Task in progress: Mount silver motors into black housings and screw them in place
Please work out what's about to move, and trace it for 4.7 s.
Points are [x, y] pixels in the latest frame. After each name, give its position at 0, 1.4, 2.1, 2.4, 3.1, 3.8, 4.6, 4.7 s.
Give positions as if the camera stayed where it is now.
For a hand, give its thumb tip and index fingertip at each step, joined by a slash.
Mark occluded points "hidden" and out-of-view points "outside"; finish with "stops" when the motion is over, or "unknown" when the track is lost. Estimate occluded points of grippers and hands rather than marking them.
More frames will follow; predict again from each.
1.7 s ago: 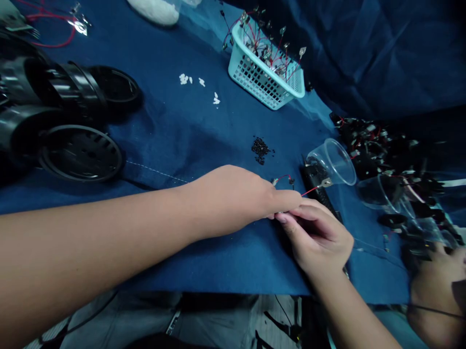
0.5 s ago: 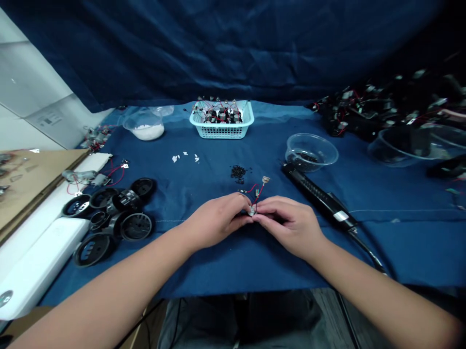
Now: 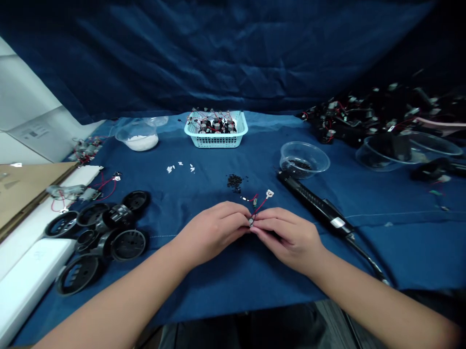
silver motor with red and black wires: [252, 221] [252, 222] [252, 222] [249, 219] [238, 200] [280, 178] [272, 176] [273, 176]
round black plastic housing: [120, 214] [120, 214] [120, 214] [120, 214] [120, 214] [128, 208] [128, 182] [155, 173]
left hand: [248, 231]/[252, 230] [247, 231]/[249, 234] [247, 230]/[249, 233] [247, 222]/[249, 222] [232, 196]/[226, 197] [138, 210]/[139, 204] [143, 180]/[125, 190] [169, 168]/[159, 183]
right hand: [257, 231]/[252, 229] [258, 233]/[253, 231] [258, 232]/[253, 231] [255, 228]/[250, 223] [237, 205]/[230, 194] [265, 184]/[267, 168] [271, 176]/[256, 176] [273, 173]/[257, 180]

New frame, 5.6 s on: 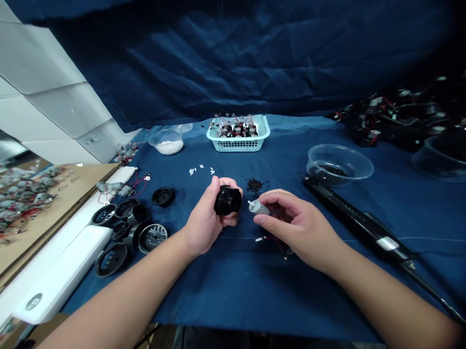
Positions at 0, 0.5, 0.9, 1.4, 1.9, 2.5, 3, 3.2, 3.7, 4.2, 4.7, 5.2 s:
silver motor with red and black wires: [259, 207] [253, 215] [252, 218] [251, 218] hidden hidden hidden hidden [253, 220] [247, 218] [244, 217] [247, 220]
round black plastic housing: [228, 201] [239, 211] [241, 215] [242, 217] [255, 241] [256, 241] [262, 239] [254, 231] [242, 211] [237, 213] [236, 213] [239, 216]
left hand: [222, 174]/[236, 191] [233, 184]/[243, 204] [236, 187]/[245, 207] [237, 190]/[246, 207] [294, 285]/[271, 218] [293, 277]/[280, 224] [297, 273]/[279, 216] [283, 254]/[263, 206] [219, 190]/[246, 198] [227, 188]/[246, 202] [221, 190]/[247, 199] [226, 191]/[252, 198]
right hand: [253, 216]/[255, 208] [255, 221]/[251, 211] [255, 224]/[250, 212] [252, 224]/[247, 213] [252, 242]/[254, 241] [256, 241]/[253, 238] [253, 241]/[257, 246] [253, 238]/[251, 231] [251, 231]/[249, 213] [255, 228]/[243, 209] [255, 225]/[250, 215] [255, 228]/[251, 216]

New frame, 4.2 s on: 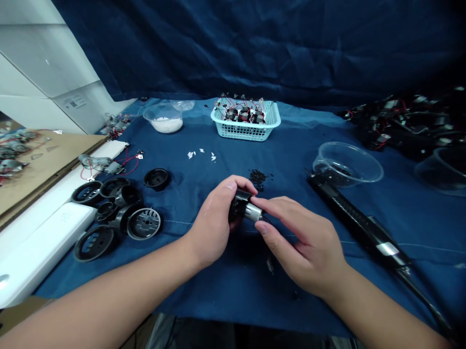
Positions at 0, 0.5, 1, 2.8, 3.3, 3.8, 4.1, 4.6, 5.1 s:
round black plastic housing: [240, 205] [238, 205] [241, 208] [267, 246] [267, 264] [269, 244] [255, 208] [210, 141] [262, 217]
left hand: [236, 176]/[253, 195] [229, 179]/[255, 191] [235, 180]/[261, 191] [311, 284]/[300, 237] [315, 313]/[307, 260] [316, 302]/[304, 228] [290, 237]/[265, 181] [226, 174]/[234, 121] [256, 235]/[275, 201]
right hand: [261, 224]/[251, 202] [260, 220]/[257, 209] [261, 223]/[259, 211] unknown

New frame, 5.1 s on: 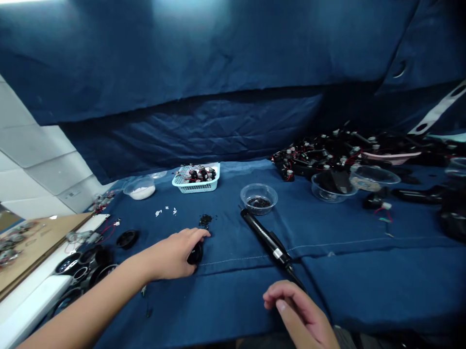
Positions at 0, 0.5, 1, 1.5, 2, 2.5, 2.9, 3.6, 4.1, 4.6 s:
black electric screwdriver: [267, 238] [270, 242] [329, 305] [266, 199] [252, 204] [245, 208] [245, 209] [241, 213] stops
left hand: [193, 269]/[211, 239] [256, 229]/[262, 230] [282, 280]/[286, 264] [210, 207]/[214, 198] [198, 226]/[199, 227] [197, 226]/[199, 230] [195, 227]/[196, 227] [191, 239]/[192, 233] [191, 240]/[193, 235] [192, 239]/[194, 236]
right hand: [279, 295]/[267, 301] [275, 316]/[262, 314] [327, 315]/[311, 274] [274, 183]/[273, 185] [259, 189]/[257, 193] [251, 195]/[248, 198] [251, 196]/[249, 199] [247, 199]/[244, 203] stops

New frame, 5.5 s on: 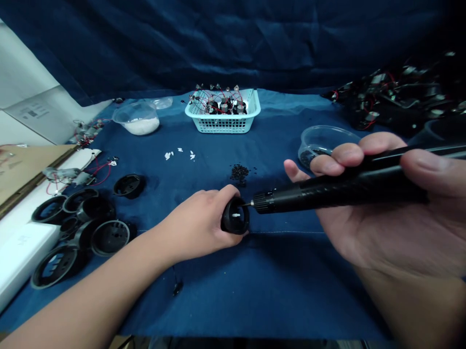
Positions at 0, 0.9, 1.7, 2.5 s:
round black plastic housing: [235, 216] [237, 214] [235, 216] [228, 210]
black electric screwdriver: [368, 184] hidden [373, 187] [387, 155]
left hand: [241, 230]/[238, 209] [247, 231]/[241, 212] [246, 235]/[235, 214] [232, 179]/[231, 180]

